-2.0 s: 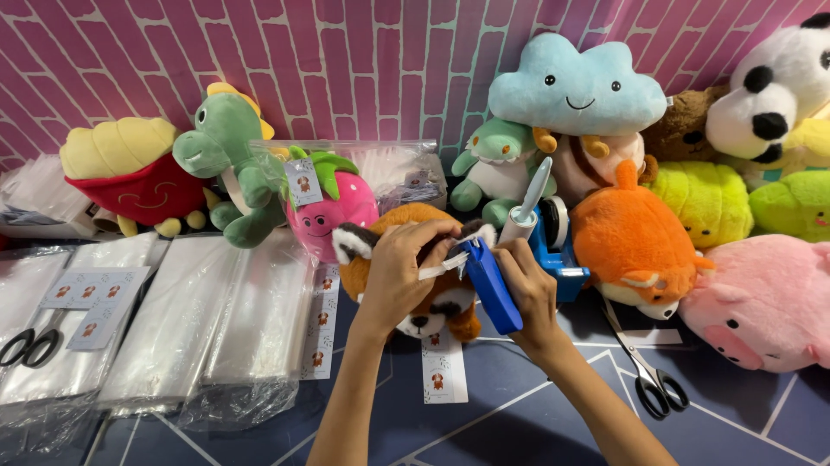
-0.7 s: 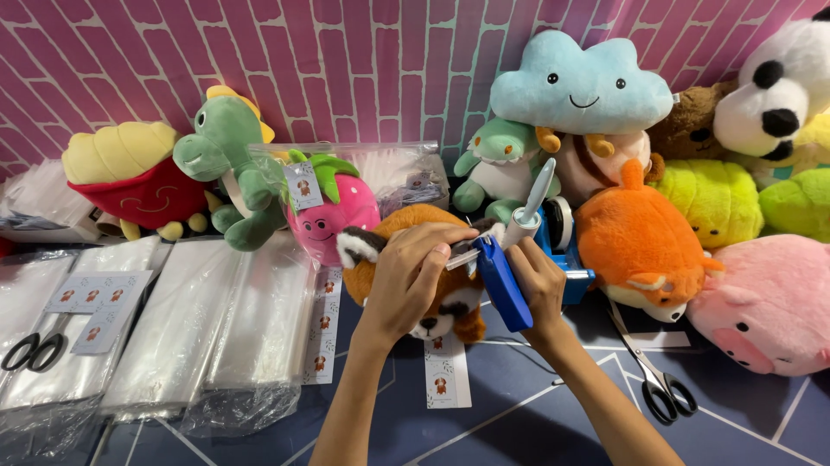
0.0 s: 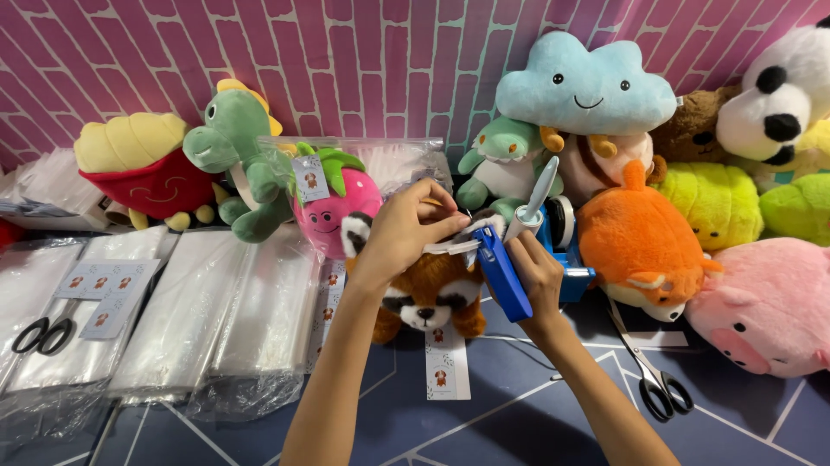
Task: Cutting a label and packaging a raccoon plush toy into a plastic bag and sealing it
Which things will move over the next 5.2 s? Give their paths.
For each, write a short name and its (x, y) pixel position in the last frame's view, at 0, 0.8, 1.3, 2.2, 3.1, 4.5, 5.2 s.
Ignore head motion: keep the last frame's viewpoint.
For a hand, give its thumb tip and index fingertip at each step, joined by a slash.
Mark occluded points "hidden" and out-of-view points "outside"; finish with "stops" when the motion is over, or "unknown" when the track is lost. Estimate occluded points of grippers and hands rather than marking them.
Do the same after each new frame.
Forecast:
raccoon plush toy: (423, 277) (421, 272) (416, 271) (418, 272) (418, 272) (421, 251) (415, 252)
blue tagging gun: (503, 273) (509, 264) (513, 285) (592, 356) (594, 364) stops
left hand: (463, 226)/(457, 214) (462, 215)/(446, 200) (451, 206)/(440, 197) (471, 227)/(460, 211) (447, 198)/(448, 192) (356, 280)/(366, 262) (201, 432)/(212, 382)
right hand: (485, 250)/(505, 263) (483, 253)/(494, 253) (492, 277)/(506, 274) (577, 342)/(591, 338) (523, 300)/(529, 266) (480, 250)/(472, 249) (324, 414)/(304, 395)

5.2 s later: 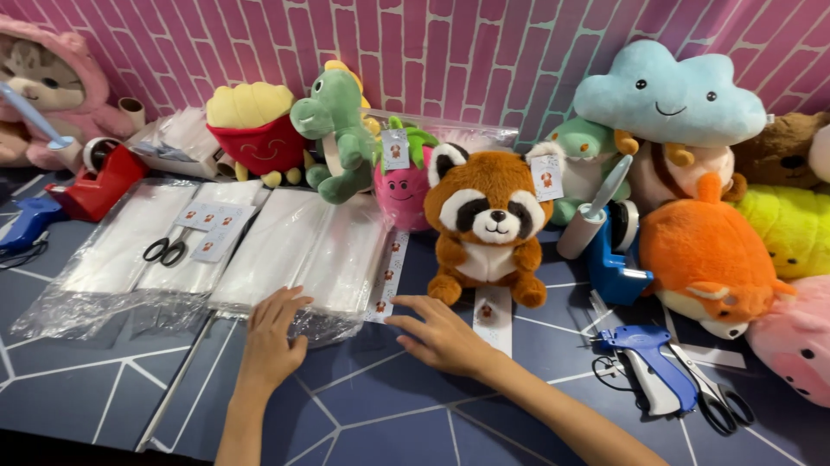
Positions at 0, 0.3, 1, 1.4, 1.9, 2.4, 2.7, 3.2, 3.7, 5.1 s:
clear plastic bag: hidden hidden hidden (337, 259) (338, 266) (372, 303) (446, 287) (498, 315) (507, 339) (525, 382)
left hand: (295, 339)/(309, 300) (302, 318)/(307, 305) (327, 317)/(320, 282) (329, 320)/(316, 283) (318, 317)/(320, 278) (329, 319)/(321, 283) (313, 309)/(310, 282) (426, 305)/(404, 254) (418, 279)/(416, 258) (460, 338)/(452, 290)
right hand: (401, 341)/(388, 321) (335, 346)/(340, 318) (342, 309)/(341, 290) (332, 302)/(338, 300) (338, 318)/(342, 316) (441, 300)/(434, 308) (546, 278)/(538, 281) (597, 321)/(591, 317) (599, 334)/(599, 314) (611, 329)/(599, 341)

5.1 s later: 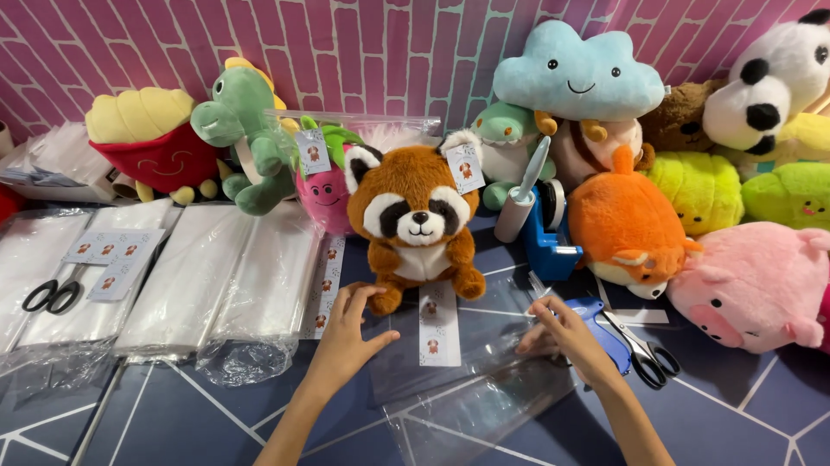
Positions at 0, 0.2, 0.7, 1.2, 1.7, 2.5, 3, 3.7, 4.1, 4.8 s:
clear plastic bag: (467, 369) (469, 377) (446, 362) (414, 241) (415, 198) (418, 202) (414, 193) stops
left hand: (398, 338)/(383, 291) (389, 343)/(370, 276) (360, 357)/(352, 340) (332, 139)/(338, 135) (335, 142)/(340, 134) (336, 169)/(334, 154) stops
right hand: (538, 305)/(529, 317) (513, 328)/(502, 318) (524, 329)/(506, 304) (504, 171)/(502, 138) (499, 150)/(495, 112) (497, 149)/(496, 111) (493, 159)/(500, 108) (496, 159)/(504, 110) stops

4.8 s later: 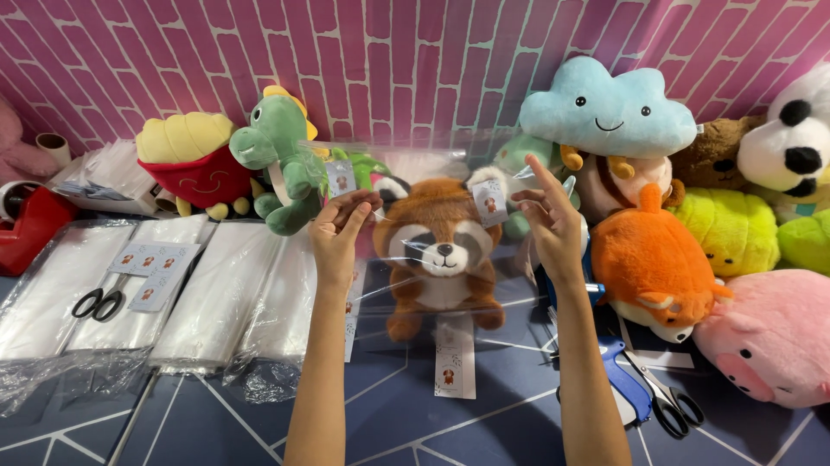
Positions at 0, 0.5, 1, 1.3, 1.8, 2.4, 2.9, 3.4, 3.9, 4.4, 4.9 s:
clear plastic bag: (441, 230) (440, 234) (436, 234) (437, 234) (437, 232) (443, 229) (450, 250) (439, 320) (542, 356) (494, 368) (498, 418)
left hand: (366, 203)/(366, 192) (369, 211)/(367, 184) (365, 212)/(356, 178) (365, 216)/(357, 174) (361, 208)/(355, 168) (367, 210)/(364, 173) (381, 223)/(376, 178) (439, 290)/(473, 255) (411, 347)/(430, 293) (382, 277)/(363, 240) (452, 306)/(441, 251)
right hand: (524, 205)/(533, 159) (525, 203)/(528, 164) (517, 209)/(518, 166) (522, 209)/(524, 163) (527, 200)/(534, 156) (530, 202)/(534, 162) (530, 197)/(553, 153) (482, 267)/(485, 216) (658, 255)/(656, 267) (603, 331)/(620, 297) (482, 327)/(489, 326)

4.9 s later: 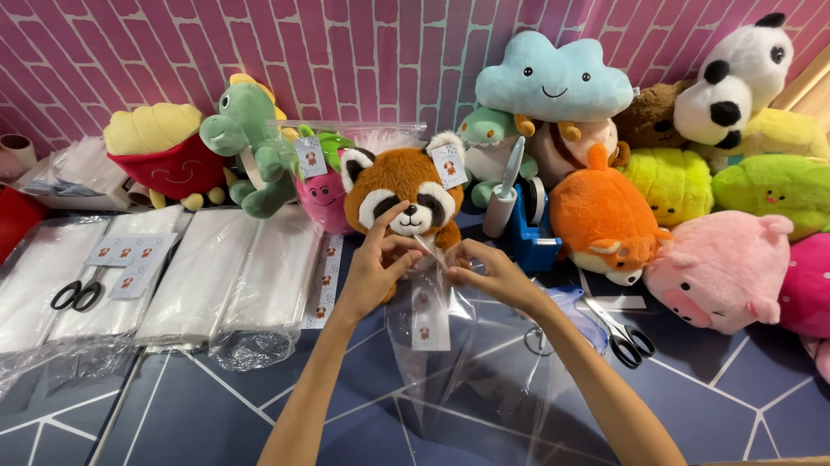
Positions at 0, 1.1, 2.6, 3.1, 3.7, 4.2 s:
clear plastic bag: (467, 349) (409, 199) (405, 193) stops
left hand: (420, 253)/(406, 204) (320, 174)/(288, 138) (318, 145)/(310, 133) (318, 144)/(311, 131) (317, 145)/(310, 131) (313, 147)/(304, 132)
right hand: (448, 271)/(456, 270) (518, 142)/(515, 138) (493, 136)/(492, 130) (492, 138)/(489, 136) (494, 144)/(490, 146) (489, 136)/(485, 137)

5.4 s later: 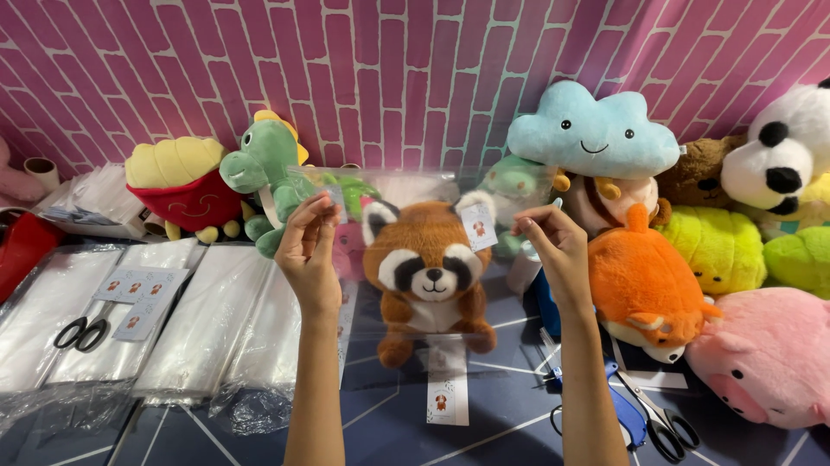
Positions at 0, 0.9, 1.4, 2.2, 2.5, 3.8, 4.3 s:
clear plastic bag: (428, 269) (427, 271) (427, 272) (429, 263) (428, 263) (446, 301) (459, 370)
left hand: (334, 215)/(327, 200) (331, 216)/(326, 203) (330, 216)/(324, 202) (332, 218)/(322, 196) (333, 217)/(325, 196) (379, 264)/(369, 224) (370, 332)/(378, 329)
right hand: (518, 220)/(513, 220) (517, 223)/(512, 224) (519, 221)/(513, 222) (525, 215)/(519, 215) (520, 218)/(513, 217) (538, 249)/(533, 249) (538, 309)/(530, 331)

